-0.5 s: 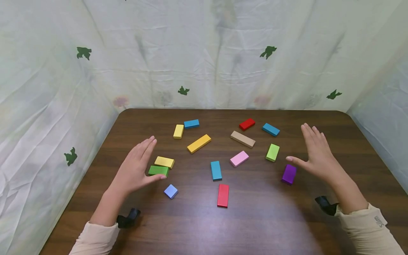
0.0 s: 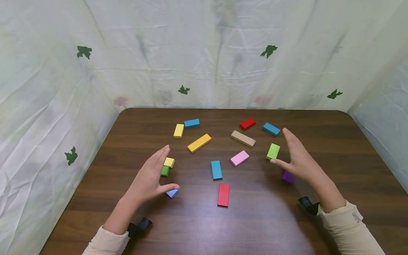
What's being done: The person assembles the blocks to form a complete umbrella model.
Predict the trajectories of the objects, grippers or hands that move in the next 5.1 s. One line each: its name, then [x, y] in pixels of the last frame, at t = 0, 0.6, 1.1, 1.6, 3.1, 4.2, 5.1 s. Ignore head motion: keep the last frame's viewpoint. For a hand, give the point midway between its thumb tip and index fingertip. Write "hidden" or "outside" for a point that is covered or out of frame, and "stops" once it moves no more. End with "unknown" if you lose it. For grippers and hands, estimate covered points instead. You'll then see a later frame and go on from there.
pink block: [240, 158] [240, 158] [240, 158] [240, 158] [237, 159] [230, 166] [226, 171]
left hand: [168, 168] [183, 176] [197, 184] [211, 191] [219, 192] [218, 190] [220, 188]
right hand: [271, 145] [255, 151] [247, 154] [241, 158] [231, 159] [224, 167] [222, 171]

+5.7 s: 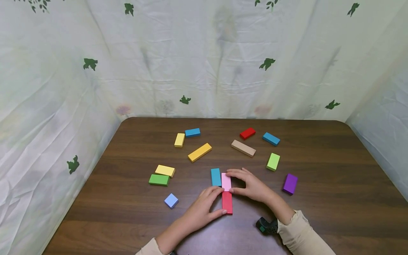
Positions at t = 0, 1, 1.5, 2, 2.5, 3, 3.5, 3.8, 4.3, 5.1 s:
teal block: [216, 177] [216, 177] [216, 177] [216, 177] [216, 177] [216, 165] [218, 164] [218, 165] [222, 164] [225, 165]

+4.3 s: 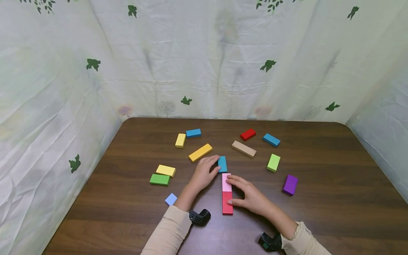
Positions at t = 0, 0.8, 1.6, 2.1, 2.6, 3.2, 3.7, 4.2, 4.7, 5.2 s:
long yellow block: [201, 152] [201, 152] [201, 152] [201, 152] [201, 152] [201, 152] [201, 152] [202, 151] [209, 152] [213, 154]

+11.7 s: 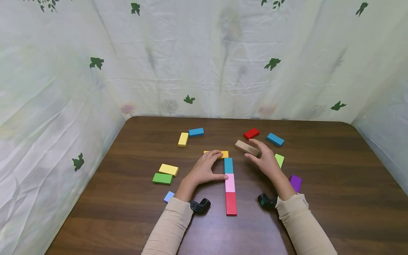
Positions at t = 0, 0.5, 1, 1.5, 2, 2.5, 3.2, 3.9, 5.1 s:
long natural wood block: [247, 148] [247, 148] [246, 148] [242, 150] [241, 153] [241, 153] [241, 155] hidden [240, 155]

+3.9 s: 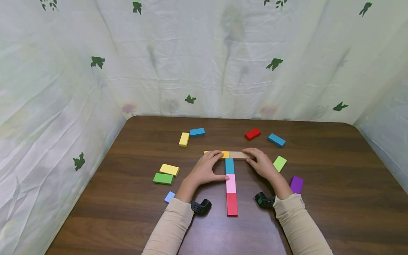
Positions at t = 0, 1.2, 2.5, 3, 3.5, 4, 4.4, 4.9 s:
lime green block: [279, 164] [279, 164] [279, 164] [279, 164] [279, 164] [278, 164] [276, 161] [269, 154]

